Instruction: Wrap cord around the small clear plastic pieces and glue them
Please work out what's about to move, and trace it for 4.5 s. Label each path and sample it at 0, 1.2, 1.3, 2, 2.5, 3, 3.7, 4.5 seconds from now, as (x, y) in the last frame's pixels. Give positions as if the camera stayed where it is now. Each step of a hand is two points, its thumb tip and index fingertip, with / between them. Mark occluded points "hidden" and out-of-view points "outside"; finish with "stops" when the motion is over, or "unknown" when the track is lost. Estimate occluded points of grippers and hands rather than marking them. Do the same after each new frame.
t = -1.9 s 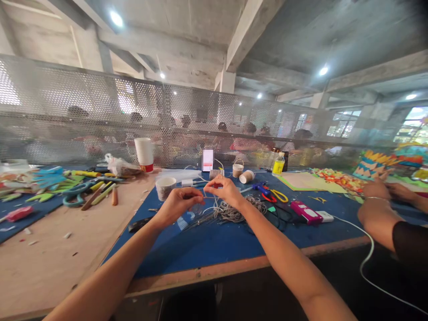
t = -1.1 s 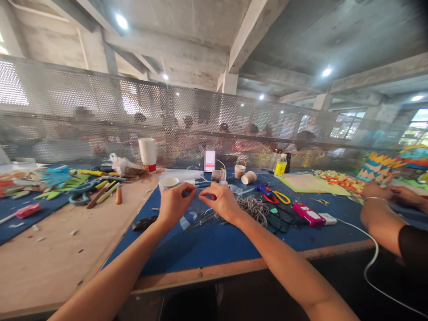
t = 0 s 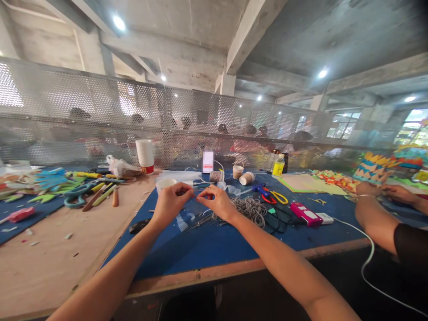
left hand: (193, 191)/(194, 192) (198, 192)/(198, 194) (197, 191)/(197, 194) (198, 202)/(201, 203) (199, 193)/(198, 195) (193, 193)/(193, 194) (201, 199)/(202, 201) (197, 191)/(195, 194)

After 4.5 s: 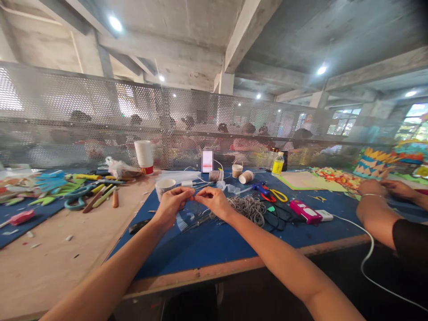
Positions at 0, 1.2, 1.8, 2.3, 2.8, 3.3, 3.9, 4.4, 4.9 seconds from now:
thin cord with small clear plastic piece: (195, 194) (198, 188) (201, 187) (202, 189) (198, 185) (198, 187) (198, 187) (201, 187) (201, 194)
left hand: (195, 191)/(194, 194) (196, 191)/(196, 191) (197, 194)/(199, 194) (201, 197)/(203, 197) (197, 193)/(199, 192) (198, 192)/(200, 191) (197, 191)/(198, 188) (201, 194)/(203, 187) (197, 194)/(205, 189)
right hand: (194, 198)/(195, 200) (205, 183)/(201, 189) (207, 182)/(204, 185) (206, 183)/(202, 186) (202, 188)/(200, 190) (200, 191)/(199, 191) (200, 191)/(196, 191) (201, 189)/(200, 191) (203, 201)/(203, 202)

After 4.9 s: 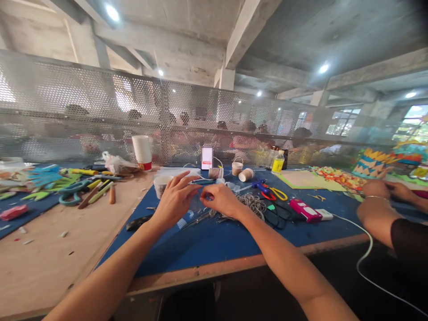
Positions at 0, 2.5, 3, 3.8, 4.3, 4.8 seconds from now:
thin cord with small clear plastic piece: (201, 192) (203, 180) (206, 181) (194, 187) (197, 190) (196, 189)
right hand: (203, 199)/(203, 200) (231, 178)/(238, 183) (236, 179)/(238, 178) (199, 187)/(195, 184) (199, 190)/(199, 191) (201, 191)/(201, 193)

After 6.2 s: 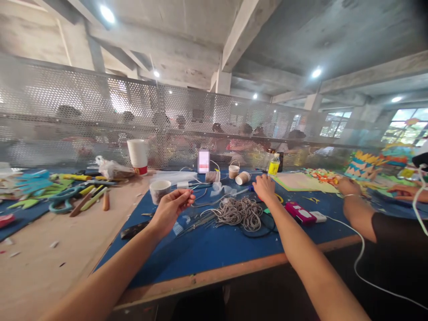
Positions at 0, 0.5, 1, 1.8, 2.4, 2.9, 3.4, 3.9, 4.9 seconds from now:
thin cord with small clear plastic piece: (199, 187) (200, 188) (198, 188) (191, 190) stops
blue hot glue gun: (255, 187) (259, 191) (261, 175) (214, 191) (214, 193) (213, 194) (211, 194) (212, 193) (216, 191)
right hand: (254, 182)/(257, 180) (253, 188)/(261, 188) (259, 177)/(264, 176) (211, 202)/(218, 202) (210, 204)/(219, 205) (209, 205)/(218, 205) (209, 205)/(217, 205) (210, 204)/(218, 204) (211, 201)/(220, 202)

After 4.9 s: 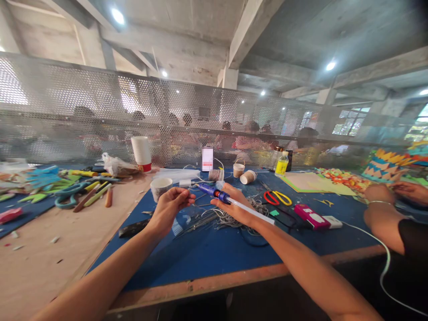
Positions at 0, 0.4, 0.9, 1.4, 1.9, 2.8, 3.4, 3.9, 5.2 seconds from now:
thin cord with small clear plastic piece: (192, 190) (192, 190) (192, 190) (191, 191) (191, 191) (196, 193) (206, 195) (204, 199) (204, 196)
blue hot glue gun: (215, 192) (216, 191) (219, 190) (234, 174) (269, 176) (266, 192) stops
left hand: (190, 191)/(189, 194) (191, 190)/(189, 194) (191, 191)/(188, 194) (189, 191)/(187, 194) (187, 191)/(187, 192) (190, 190)/(191, 193) (202, 201)/(203, 203) (204, 210)/(203, 214) (199, 199)/(199, 205)
right hand: (213, 201)/(222, 203) (214, 200)/(223, 202) (216, 198)/(224, 200) (231, 182)/(233, 179) (270, 184)/(275, 180) (199, 197)/(196, 199) (211, 190)/(212, 195) stops

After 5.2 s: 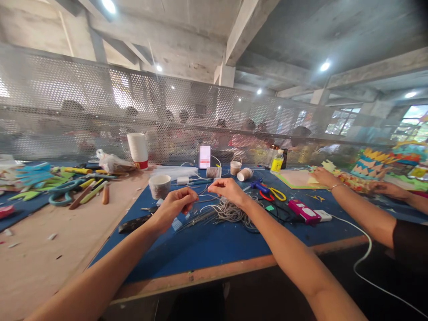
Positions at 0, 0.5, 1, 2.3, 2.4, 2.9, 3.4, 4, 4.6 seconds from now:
thin cord with small clear plastic piece: (203, 192) (197, 198) (194, 197) (194, 199) (193, 199) (195, 196) (202, 195) (193, 196) (193, 195)
left hand: (197, 195)/(197, 201) (193, 198)/(194, 201) (191, 189)/(191, 192) (193, 195)/(193, 198) (192, 193)/(192, 196) (191, 188)/(191, 193) (199, 201)/(198, 205) (191, 192)/(191, 195) (190, 189)/(189, 191)
right hand: (208, 189)/(209, 192) (201, 198)/(200, 200) (198, 201)/(199, 202) (197, 203)/(197, 205) (196, 204)/(196, 206) (199, 196)/(199, 198) (206, 191)/(206, 194) (198, 200)/(198, 201) (199, 196)/(198, 197)

